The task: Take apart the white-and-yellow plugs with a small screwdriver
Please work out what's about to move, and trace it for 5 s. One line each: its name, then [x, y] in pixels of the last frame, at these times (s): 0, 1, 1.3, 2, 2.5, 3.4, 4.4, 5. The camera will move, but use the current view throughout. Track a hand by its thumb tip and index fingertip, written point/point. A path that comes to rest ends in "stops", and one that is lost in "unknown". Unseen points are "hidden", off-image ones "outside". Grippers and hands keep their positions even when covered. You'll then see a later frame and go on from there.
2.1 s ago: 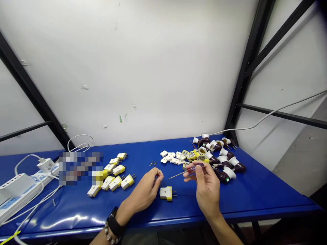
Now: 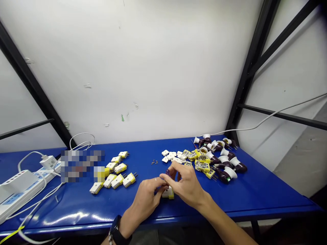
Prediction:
small screwdriver: [170, 176] [168, 177] [168, 176] [168, 176] [169, 177] [211, 168] [178, 192] [178, 195]
white-and-yellow plug: [168, 193] [169, 192] [169, 192] [169, 192] [169, 192] [124, 173] [128, 169] [128, 169]
yellow plug body: [202, 166] [202, 166] [202, 166] [202, 166] [202, 166] [203, 166] [173, 188] [171, 190]
white plug cover: [166, 159] [166, 159] [166, 159] [166, 159] [166, 159] [166, 159] [162, 159] [159, 187]
left hand: [164, 186]/[170, 189] [165, 185]/[169, 192] [165, 184]/[169, 188] [163, 184]/[168, 192] [163, 185]/[169, 190] [124, 170]/[126, 167] [163, 161]/[161, 155] [157, 196]/[166, 181]
right hand: [163, 173]/[167, 178] [166, 173]/[161, 170] [164, 175]/[162, 170] [165, 176]/[162, 170] [166, 173]/[165, 175] [201, 166]/[202, 160] [172, 194]/[169, 186] [172, 198]/[167, 182]

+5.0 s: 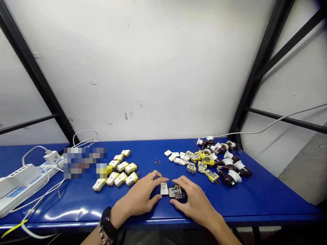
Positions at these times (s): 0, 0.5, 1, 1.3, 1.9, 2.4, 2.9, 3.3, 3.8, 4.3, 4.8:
small screwdriver: [181, 197] [183, 198] [184, 197] [183, 196] [186, 188] [198, 178] [195, 179] [194, 180] [192, 182] [192, 182] [185, 181]
white plug cover: [164, 189] [164, 185] [171, 191] stops
left hand: [160, 197]/[169, 182] [165, 189]/[166, 183] [170, 197]/[173, 192] [174, 198]/[174, 192] [154, 163]/[153, 165] [172, 183]/[175, 184] [175, 185]/[177, 184] [173, 186]/[176, 181] [171, 186]/[174, 183] [172, 185]/[176, 186] [171, 190]/[177, 187]
right hand: [175, 199]/[170, 183] [178, 200]/[172, 176] [177, 200]/[172, 178] [176, 198]/[171, 182] [181, 184]/[175, 182] [209, 171]/[201, 171] [204, 172]/[197, 174] [202, 172]/[195, 175] [199, 175]/[192, 178] [200, 175]/[192, 178] [185, 176]/[182, 179]

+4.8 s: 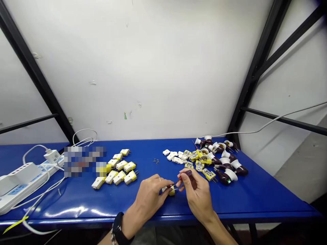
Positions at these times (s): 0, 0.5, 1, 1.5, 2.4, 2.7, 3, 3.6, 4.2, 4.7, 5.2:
small screwdriver: [181, 179] [172, 175] [171, 172] [170, 172] [171, 173] [169, 172] [168, 173] [206, 159] [213, 177] [189, 193] [187, 194]
yellow plug body: [171, 191] [170, 190] [170, 191] [170, 190] [170, 189] [169, 190] [169, 190] [160, 188] [130, 177] [136, 182] [136, 182]
yellow plug body: [209, 174] [209, 174] [209, 174] [209, 174] [209, 174] [209, 174] [209, 174] [208, 174] [208, 174] [179, 189] [175, 191]
white plug cover: [169, 189] [168, 189] [168, 190] [168, 189] [168, 188] [167, 189] [167, 190] [158, 188] [129, 176] [134, 181] [134, 181]
white plug cover: [177, 160] [177, 160] [177, 160] [177, 160] [177, 160] [177, 160] [177, 160] [177, 160] [177, 160] [178, 159] [174, 189]
left hand: [168, 187]/[174, 184] [167, 188]/[170, 184] [166, 183]/[171, 185] [167, 182]/[171, 184] [167, 183]/[169, 185] [162, 182]/[169, 185] [162, 182]/[167, 188] [158, 190]/[161, 187] [147, 180]/[156, 178] [177, 162]/[179, 161] [171, 195]/[175, 190]
right hand: [182, 173]/[178, 176] [168, 169]/[168, 176] [165, 168]/[163, 167] [164, 172]/[165, 173] [167, 170]/[167, 171] [166, 172]/[164, 172] [165, 173]/[161, 171] [200, 159]/[195, 153] [209, 178]/[207, 172] [182, 196]/[176, 179] [177, 197]/[176, 177]

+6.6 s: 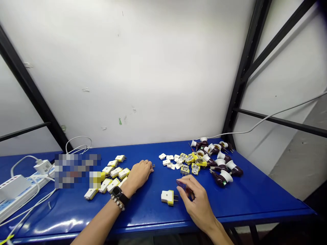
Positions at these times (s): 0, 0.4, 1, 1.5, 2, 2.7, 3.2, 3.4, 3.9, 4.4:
small screwdriver: [187, 191] [188, 179] [183, 179] [174, 179] [170, 180] [168, 180] [167, 182] [166, 182] [175, 180] [197, 175]
yellow plug body: [168, 197] [168, 197] [168, 197] [169, 198] [169, 200] [169, 201] [169, 201] [168, 200] [168, 200] [118, 183]
white plug cover: [167, 196] [167, 196] [167, 196] [168, 197] [167, 198] [167, 200] [167, 200] [166, 199] [166, 198] [115, 184]
left hand: [152, 168]/[152, 170] [166, 184]/[170, 186] [165, 188]/[169, 186] [165, 194]/[172, 192] [166, 190]/[169, 196] [165, 191]/[168, 196] [162, 191]/[167, 198] [162, 192]/[167, 198] [166, 195]/[170, 189] [125, 178]/[124, 172]
right hand: [180, 184]/[175, 182] [197, 171]/[193, 169] [191, 171]/[188, 171] [172, 174]/[170, 178] [162, 179]/[169, 182] [164, 178]/[164, 170] [164, 182]/[160, 180] [164, 181]/[162, 179] [174, 175]/[172, 174] [189, 171]/[189, 167]

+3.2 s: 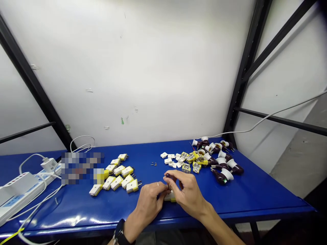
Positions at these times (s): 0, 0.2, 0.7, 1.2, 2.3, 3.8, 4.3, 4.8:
small screwdriver: [169, 179] [168, 178] [177, 177] [198, 173] [184, 195] [182, 197] [180, 197] [182, 194]
yellow plug body: [171, 197] [170, 196] [170, 196] [121, 180] [126, 176] stops
yellow plug body: [186, 167] [186, 167] [187, 168] [187, 168] [169, 193] [170, 195] [170, 194] [171, 192]
white plug cover: [169, 196] [168, 195] [168, 194] [119, 180] [125, 176] stops
white plug cover: [168, 161] [168, 161] [168, 161] [168, 161] [167, 179] [169, 192] stops
left hand: [164, 188]/[169, 194] [164, 189]/[169, 194] [168, 192]/[172, 186] [128, 175]/[127, 170] [163, 184]/[167, 177] [165, 197]/[171, 197] [167, 196]/[172, 197] [152, 166]/[155, 163]
right hand: [166, 178]/[162, 177] [166, 178]/[164, 176] [175, 171]/[174, 171] [190, 169]/[190, 165] [178, 199]/[170, 185] [176, 198]/[168, 192] [176, 199]/[168, 188] [172, 199]/[170, 181]

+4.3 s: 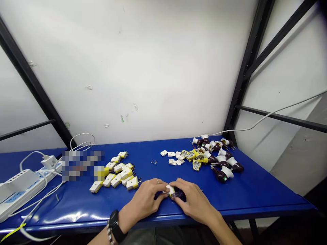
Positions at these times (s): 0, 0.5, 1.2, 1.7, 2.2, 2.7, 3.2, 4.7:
small screwdriver: [180, 195] [182, 192] [182, 189] [188, 171] [185, 170] [183, 168] [172, 173] [170, 175]
small screw: hidden hidden hidden [174, 183] [170, 176] hidden hidden hidden
left hand: [167, 194]/[172, 195] [152, 165]/[155, 161] [156, 160]/[159, 162] [176, 181]/[171, 179] [170, 176]/[165, 176] [165, 173]/[167, 171] [171, 181]/[175, 180] [167, 185]/[172, 190]
right hand: [176, 197]/[168, 186] [172, 197]/[170, 179] [174, 191]/[172, 184] [196, 163]/[190, 165] [193, 163]/[189, 165] [181, 162]/[179, 167] [169, 169]/[168, 173] [168, 173]/[164, 168]

